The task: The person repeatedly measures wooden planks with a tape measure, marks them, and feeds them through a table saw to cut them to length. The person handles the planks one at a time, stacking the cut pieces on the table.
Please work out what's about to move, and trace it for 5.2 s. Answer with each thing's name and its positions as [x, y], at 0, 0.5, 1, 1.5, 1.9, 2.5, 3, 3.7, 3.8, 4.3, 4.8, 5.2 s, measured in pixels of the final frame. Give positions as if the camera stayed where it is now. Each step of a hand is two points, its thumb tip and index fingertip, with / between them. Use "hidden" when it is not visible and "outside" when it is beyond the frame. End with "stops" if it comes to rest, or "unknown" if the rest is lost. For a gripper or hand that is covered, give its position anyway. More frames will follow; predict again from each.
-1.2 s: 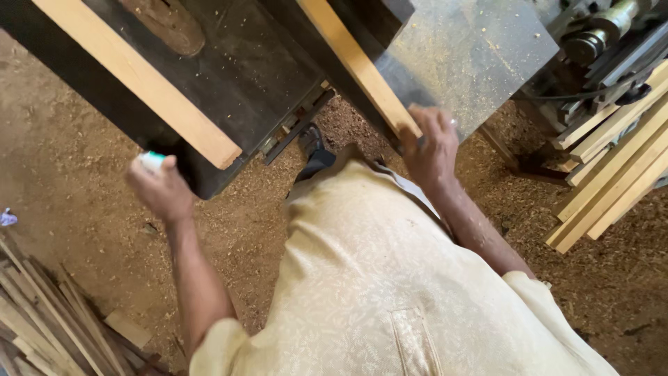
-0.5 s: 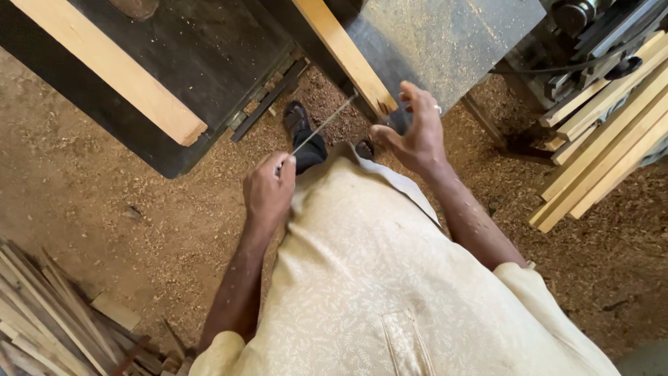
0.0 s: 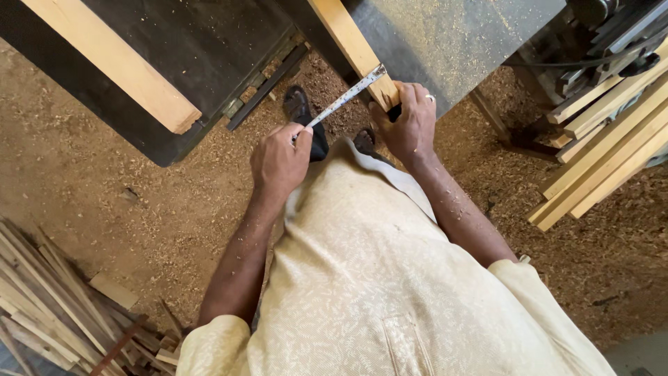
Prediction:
white and green tape measure: [293, 144] [294, 143] [297, 134] [282, 134] [289, 148] [218, 62] [199, 62] stops
short wooden plank with a knot: [342, 31] [341, 27] [399, 119] [406, 130] [405, 129] [381, 75] [375, 90] [352, 70] [352, 68] [358, 70] [347, 74] [406, 55]
left hand: [302, 133]/[300, 134] [306, 133]/[302, 134] [308, 122]/[305, 126] [295, 122]/[290, 124] [299, 125]/[299, 130] [234, 66]/[213, 32] [334, 83]/[329, 79] [325, 33]/[376, 45] [326, 31]/[375, 42] [349, 36]/[381, 42] [311, 30]/[369, 46] [373, 33]/[427, 66]
right hand: [374, 107]/[395, 85] [375, 107]/[394, 85] [430, 193]/[447, 179] [438, 201]/[457, 191] [436, 200]/[455, 191] [421, 161]/[425, 145] [406, 174]/[405, 148] [368, 185]/[398, 154] [368, 183]/[397, 150] [364, 179]/[396, 152] [394, 186]/[417, 165] [406, 182]/[417, 148]

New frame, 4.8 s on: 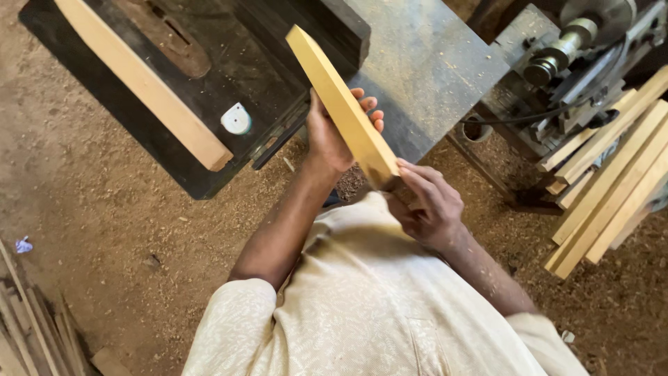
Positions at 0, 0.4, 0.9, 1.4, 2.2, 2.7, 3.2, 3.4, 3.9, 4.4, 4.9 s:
short wooden plank with a knot: [342, 107] [384, 91] [465, 113] [460, 139] [455, 138] [444, 130] [454, 111] [480, 115] [549, 190] [569, 172] [593, 150]
long tapered wooden plank: [138, 79] [138, 79] [138, 79] [138, 79] [138, 79] [138, 79] [138, 79] [138, 79] [138, 79] [162, 103] [173, 120]
left hand: [317, 85]/[359, 93] [359, 79]/[402, 101] [449, 142]/[451, 115] [446, 116]/[473, 123] [436, 122]/[451, 120] [434, 101]/[461, 111] [444, 109]/[477, 120] [469, 118]/[493, 140] [354, 140]/[353, 131] [234, 146]/[176, 146] [244, 168]/[248, 157]
right hand: [386, 195]/[400, 170] [398, 196]/[404, 168] [476, 191]/[434, 173] [478, 196]/[438, 181] [469, 196]/[437, 176] [453, 206]/[446, 176] [422, 210]/[430, 180] [426, 207]/[436, 181] [491, 227]/[516, 229] [578, 160]/[619, 161] [299, 162]/[293, 149]

